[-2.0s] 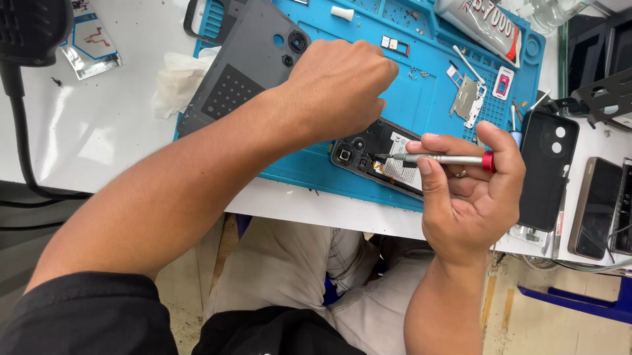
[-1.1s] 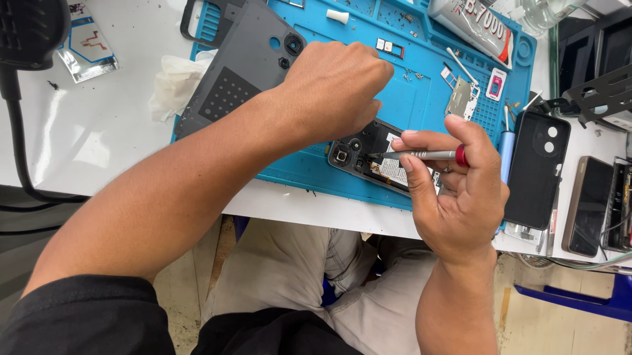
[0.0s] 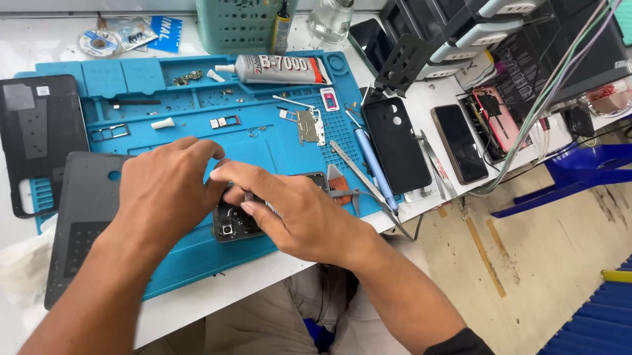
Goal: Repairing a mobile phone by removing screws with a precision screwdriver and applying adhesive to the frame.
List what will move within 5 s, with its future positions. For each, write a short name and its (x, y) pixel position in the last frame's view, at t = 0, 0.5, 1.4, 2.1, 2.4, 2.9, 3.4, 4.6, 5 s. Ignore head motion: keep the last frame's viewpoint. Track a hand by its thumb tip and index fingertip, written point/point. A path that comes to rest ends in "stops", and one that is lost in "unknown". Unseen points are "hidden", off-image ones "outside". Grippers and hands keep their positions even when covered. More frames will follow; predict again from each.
silver precision screwdriver with red cap: (247, 196) (253, 181) (260, 189) (311, 163) (314, 162) (319, 164) (322, 165) stops
left hand: (221, 172)/(219, 158) (232, 159)/(226, 166) (238, 159)/(234, 156) (264, 188)/(264, 180) (265, 184)/(263, 181) (260, 191)/(261, 186) (258, 187)/(265, 184) (257, 179)/(266, 182) (259, 180)/(264, 186)
right hand: (248, 206)/(218, 172) (230, 208)/(235, 160) (250, 207)/(245, 159) (302, 163)/(333, 134) (306, 162)/(338, 134) (313, 166)/(348, 133) (317, 167)/(351, 135) (324, 165)/(361, 141) (317, 169)/(358, 144)

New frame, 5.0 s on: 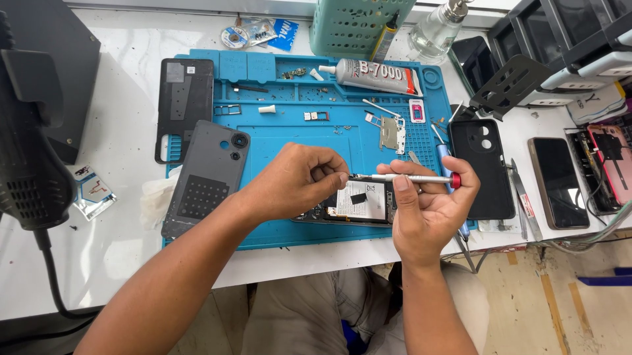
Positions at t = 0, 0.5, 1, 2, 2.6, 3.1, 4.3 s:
silver precision screwdriver with red cap: (408, 178) (378, 202) (356, 207) (351, 170) (334, 154) (334, 151) (339, 159)
left hand: (341, 177)/(344, 183) (312, 144)/(318, 156) (306, 144)/(316, 149) (305, 145)/(309, 144) (297, 140)/(301, 140) (301, 141)/(304, 136) (302, 142)/(306, 141)
right hand: (399, 179)/(448, 162) (366, 202)/(397, 180) (347, 207)/(371, 182) (338, 167)/(363, 147) (322, 155)/(329, 130) (315, 154)/(330, 126) (321, 164)/(338, 133)

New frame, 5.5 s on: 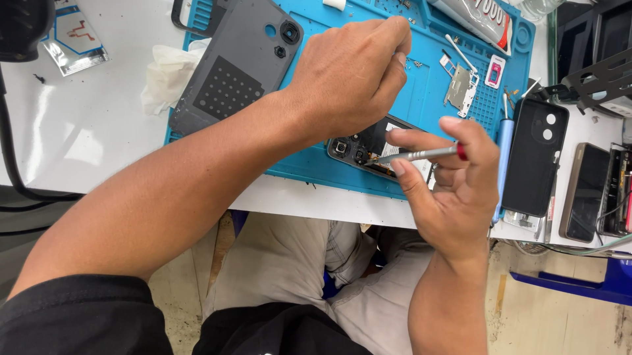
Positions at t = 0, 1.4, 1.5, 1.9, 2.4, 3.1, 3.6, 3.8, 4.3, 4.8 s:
silver precision screwdriver with red cap: (422, 155) (503, 147) (506, 148) (529, 155) (532, 157) (526, 157) (548, 149) (548, 143) (543, 141) (528, 137)
left hand: (394, 57)/(392, 57) (416, 135)/(410, 138) (415, 134)/(411, 138) (434, 132)/(423, 143) (433, 132)/(427, 139) (434, 132)/(428, 137) (435, 124)/(426, 128) (433, 122)/(422, 124) (430, 121)/(424, 123) (424, 119)/(424, 122)
right hand: (397, 164)/(444, 129) (482, 143)/(546, 133) (486, 144)/(548, 133) (510, 149)/(569, 143) (514, 152)/(572, 150) (505, 154)/(564, 149) (523, 146)/(583, 137) (521, 142)/(582, 131) (518, 140)/(579, 127) (508, 134)/(562, 124)

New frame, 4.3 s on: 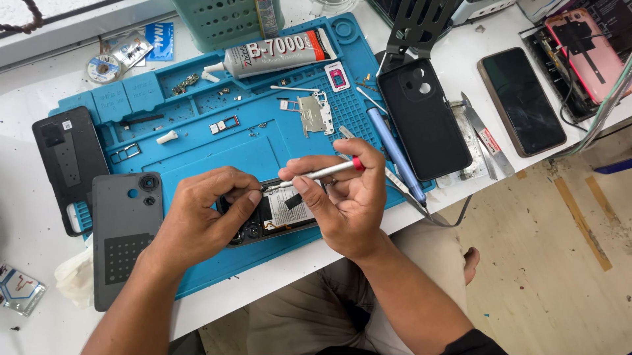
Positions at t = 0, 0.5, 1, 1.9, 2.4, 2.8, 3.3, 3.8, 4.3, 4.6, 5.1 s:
silver precision screwdriver with red cap: (316, 175) (306, 177) (290, 170) (224, 192) (218, 190) (183, 192) (181, 179) (184, 177) (188, 174) (200, 168) (192, 176)
left hand: (257, 194)/(259, 195) (252, 195)/(257, 195) (246, 195)/(248, 195) (195, 161)/(191, 151) (194, 165)/(192, 156) (187, 167)/(185, 163) (187, 168)/(182, 161) (191, 170)/(188, 167) (196, 166)/(193, 164) (192, 167)/(184, 152) (190, 167)/(182, 159)
right hand: (299, 184)/(331, 147) (291, 184)/(322, 151) (274, 178)/(308, 134) (216, 196)/(223, 164) (211, 196)/(216, 164) (172, 201)/(160, 168) (163, 196)/(163, 151) (177, 202)/(170, 146) (179, 198)/(170, 144) (192, 185)/(180, 131) (186, 193)/(168, 138)

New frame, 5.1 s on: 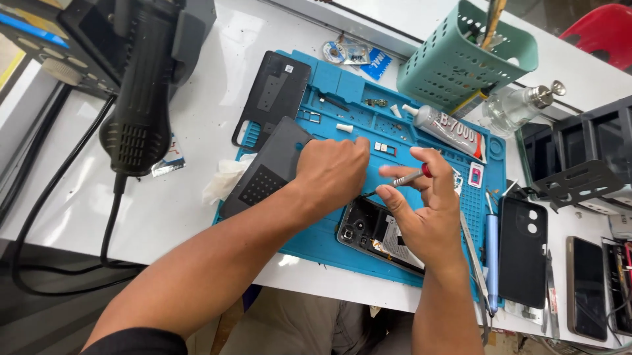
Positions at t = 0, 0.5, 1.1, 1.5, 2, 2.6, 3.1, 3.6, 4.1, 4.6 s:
silver precision screwdriver with red cap: (403, 180) (401, 183) (406, 182) (444, 174) (460, 171) (472, 198) (471, 197) (469, 199) stops
left hand: (354, 162)/(349, 152) (358, 166)/(353, 157) (369, 173)/(365, 168) (396, 174)/(398, 178) (396, 170)/(402, 171) (413, 194)/(407, 190) (410, 191)/(414, 190) (408, 195)/(407, 194) (406, 194)/(405, 193) (409, 190)/(403, 196)
right hand: (381, 187)/(415, 146) (385, 191)/(414, 150) (392, 190)/(419, 150) (428, 177)/(479, 145) (446, 170)/(504, 146) (463, 193)/(512, 181) (465, 193)/(512, 181) (464, 195)/(508, 183) stops

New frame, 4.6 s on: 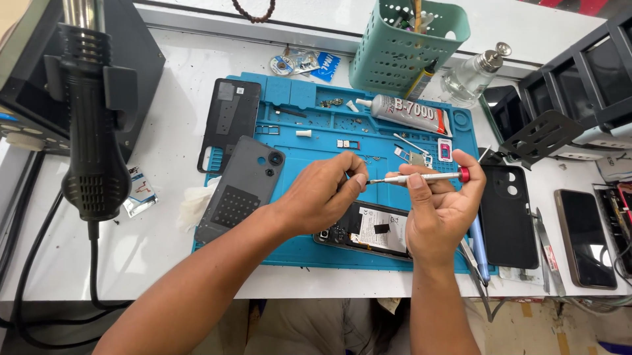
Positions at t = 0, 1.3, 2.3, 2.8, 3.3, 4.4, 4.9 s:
right hand: (414, 176)/(453, 155) (425, 176)/(465, 163) (424, 176)/(465, 163) (423, 177)/(463, 164) (424, 176)/(463, 164) (423, 176)/(469, 162) (424, 177)/(469, 161)

